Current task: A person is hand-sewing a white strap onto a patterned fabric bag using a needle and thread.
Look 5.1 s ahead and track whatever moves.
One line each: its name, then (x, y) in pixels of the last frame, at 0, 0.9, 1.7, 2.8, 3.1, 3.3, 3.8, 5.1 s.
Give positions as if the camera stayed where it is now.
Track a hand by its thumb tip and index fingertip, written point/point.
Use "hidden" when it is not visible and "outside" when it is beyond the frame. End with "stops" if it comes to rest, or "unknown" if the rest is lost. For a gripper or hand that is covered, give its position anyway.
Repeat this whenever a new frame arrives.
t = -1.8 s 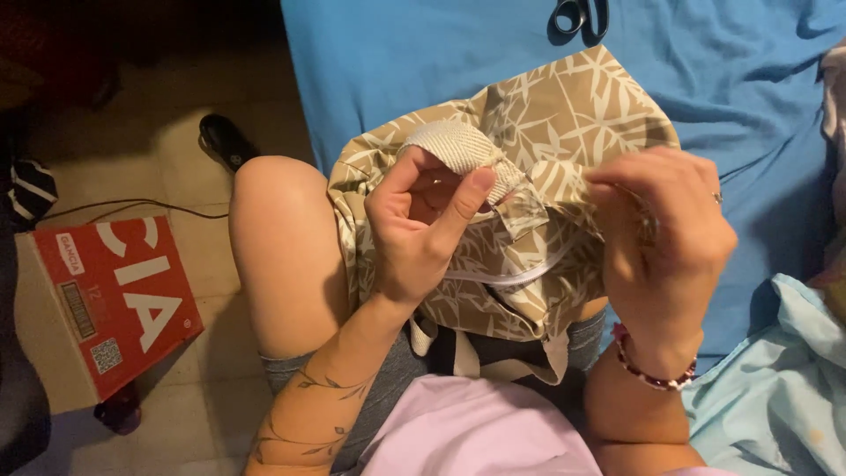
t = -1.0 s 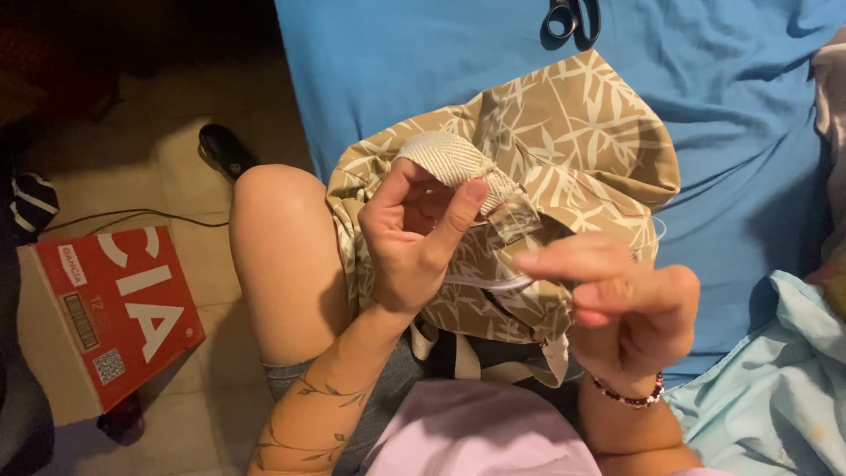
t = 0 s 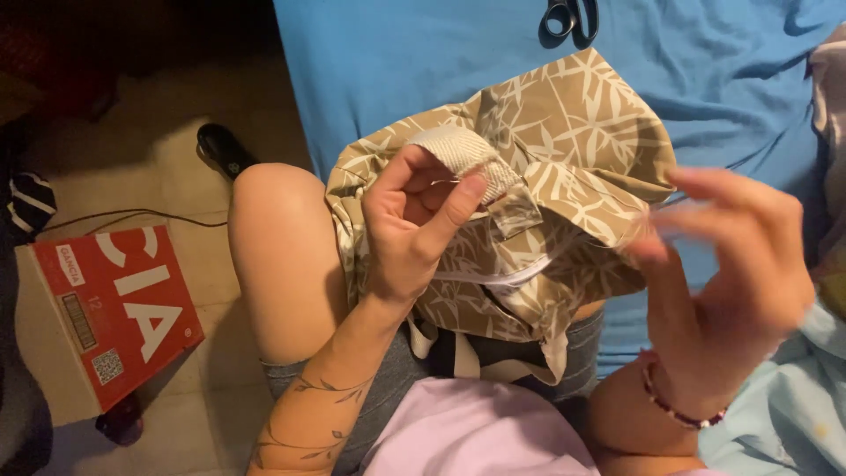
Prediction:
tan leaf-patterned fabric bag with white straps: (502, 196) (501, 200) (499, 201) (499, 202) (500, 207) (500, 207) (500, 207) (496, 175)
sewing needle with white thread: (650, 218) (650, 188) (594, 192) (649, 220) (657, 226) (640, 273) (678, 226) (557, 198)
left hand: (480, 184)/(464, 174) (498, 205)/(470, 200) (505, 210)/(480, 208) (506, 221)/(477, 218) (570, 269)/(536, 273) (668, 328)/(657, 266) (610, 353)/(599, 328) (516, 181)/(513, 167)
right hand: (632, 244)/(629, 224) (680, 189)/(663, 185) (611, 196)/(608, 197) (653, 218)/(692, 199) (669, 227)/(663, 235) (655, 273)/(654, 268) (723, 224)/(702, 223) (581, 217)/(616, 228)

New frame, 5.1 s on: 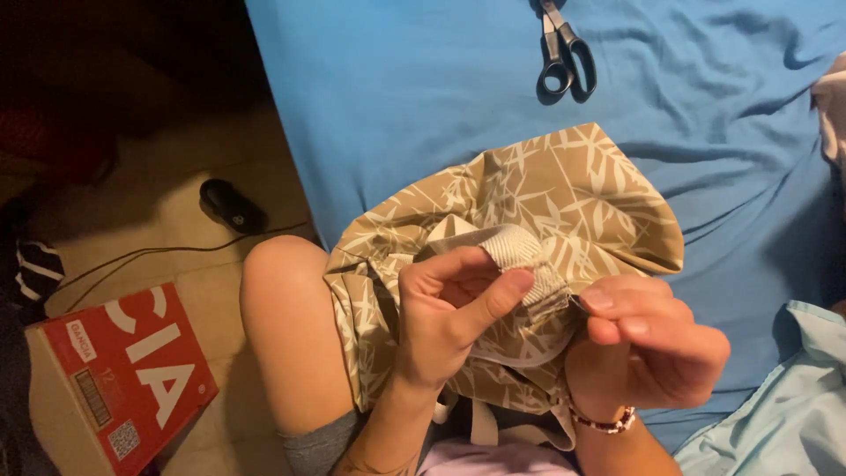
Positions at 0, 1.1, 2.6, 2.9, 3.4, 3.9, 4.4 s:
left hand: (529, 281)/(524, 265) (533, 294)/(527, 283) (592, 466)/(567, 451) (544, 367)/(527, 336) (543, 354)/(540, 349) (543, 355)/(555, 358) (548, 367)/(550, 358)
right hand: (601, 323)/(638, 331) (583, 326)/(609, 339) (552, 330)/(564, 330) (544, 342)/(567, 332) (551, 335)/(573, 333) (556, 338)/(579, 338) (558, 346)/(581, 340)

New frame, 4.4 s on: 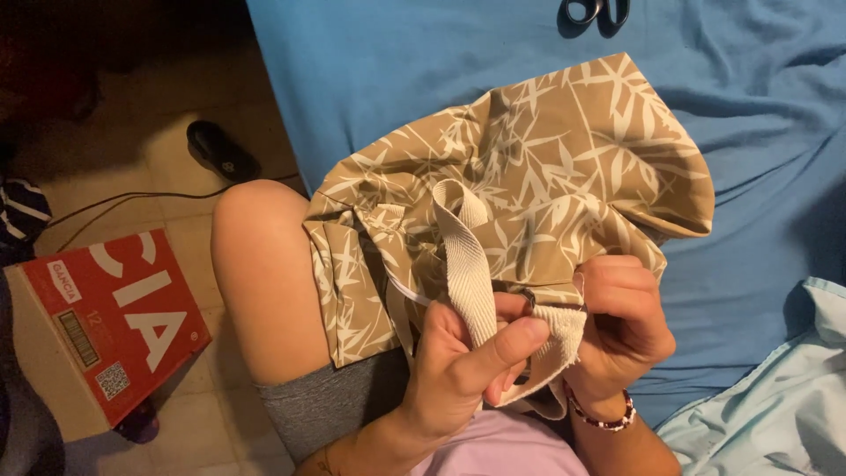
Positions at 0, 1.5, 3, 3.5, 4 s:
tan leaf-patterned fabric bag with white straps: (513, 205) (511, 210) (507, 235) (506, 228) (503, 227)
sewing needle with white thread: hidden (580, 309) (591, 341) (576, 332) (569, 327)
left hand: (540, 331)/(543, 321) (544, 343)/(521, 317) (529, 342)/(529, 328) (529, 342)/(531, 317) (531, 343)/(534, 320)
right hand: (553, 308)/(579, 304) (594, 337)/(637, 334) (666, 376)/(663, 340) (612, 342)/(649, 357) (611, 338)/(636, 350)

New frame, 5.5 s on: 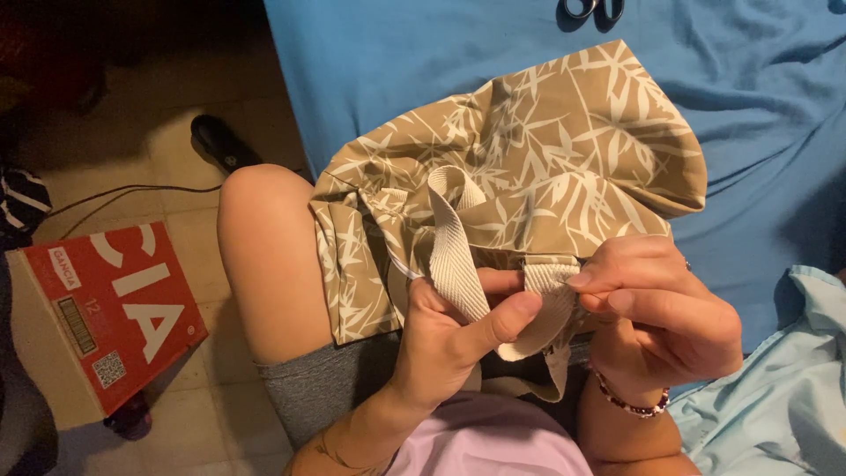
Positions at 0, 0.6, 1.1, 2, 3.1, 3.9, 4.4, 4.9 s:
sewing needle with white thread: (564, 282) (553, 278) (544, 270) (570, 184) (569, 189) (605, 248) (635, 301) (811, 250)
left hand: (530, 301)/(532, 285) (527, 297)/(530, 277) (524, 296)/(512, 277) (532, 205)/(534, 193) (531, 193)/(536, 176) (515, 192)/(509, 179) (509, 183)/(497, 182) (497, 171)/(483, 177)
right hand: (605, 300)/(609, 309) (591, 291)/(598, 294) (574, 281)/(578, 284) (568, 181)/(578, 153) (582, 174)/(565, 177) (645, 285)/(680, 295) (765, 408)/(696, 325) outside/(823, 280)

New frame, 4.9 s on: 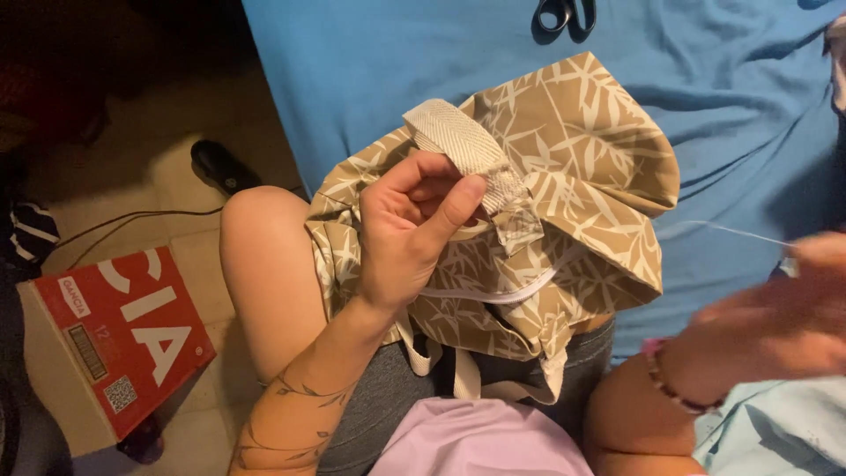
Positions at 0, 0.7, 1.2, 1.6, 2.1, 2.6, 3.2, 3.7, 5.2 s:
sewing needle with white thread: (783, 243) (611, 255) (759, 305) (767, 299) (787, 330) (708, 260) (662, 259) (749, 147) (557, 231)
left hand: (479, 186)/(467, 192) (481, 196)/(470, 195) (477, 194)/(468, 191) (482, 196)/(473, 192) (483, 191)/(482, 186) (482, 194)/(443, 164) (471, 405)/(497, 389) (384, 246)/(419, 253) (508, 229)/(511, 198)
right hand: outside/(798, 271) (632, 254)/(625, 254) (800, 304)/(766, 302) (844, 320)/(787, 339) (825, 378)/(797, 390) (761, 288)/(747, 283) (703, 254)/(710, 246) (781, 138)/(768, 153) (592, 252)/(627, 246)

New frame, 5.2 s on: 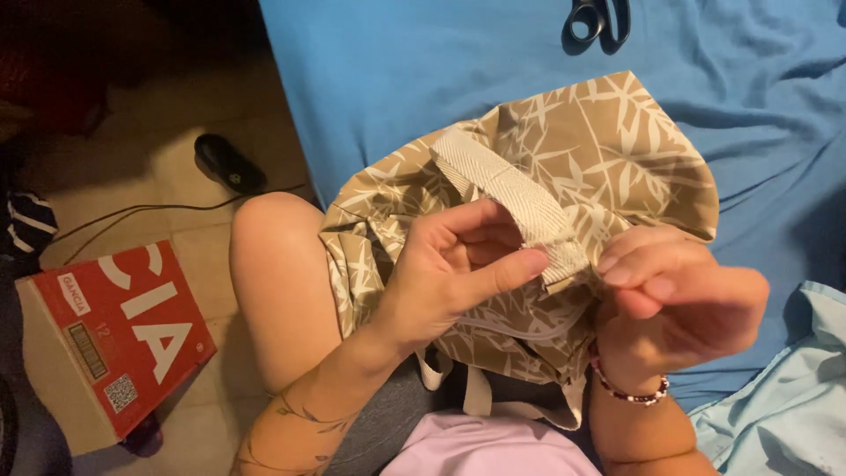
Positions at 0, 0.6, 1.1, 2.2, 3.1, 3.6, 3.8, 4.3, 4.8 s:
sewing needle with white thread: (592, 270) (574, 269) (564, 266) (545, 246) (572, 245) hidden hidden hidden hidden
left hand: (540, 266)/(543, 231) (540, 265)/(534, 239) (536, 264)/(534, 233) (524, 242)/(514, 226) (561, 232)/(582, 205) (624, 272)/(634, 215) (642, 288)/(633, 210) (568, 343)/(542, 370) (567, 322)/(563, 320)
right hand: (632, 298)/(667, 290) (614, 291)/(643, 298) (599, 288)/(611, 301) (578, 247)/(568, 260) (587, 251)/(594, 250) (584, 267)/(596, 269) (590, 268)/(598, 266) (586, 275)/(605, 234) (594, 301)/(602, 303)

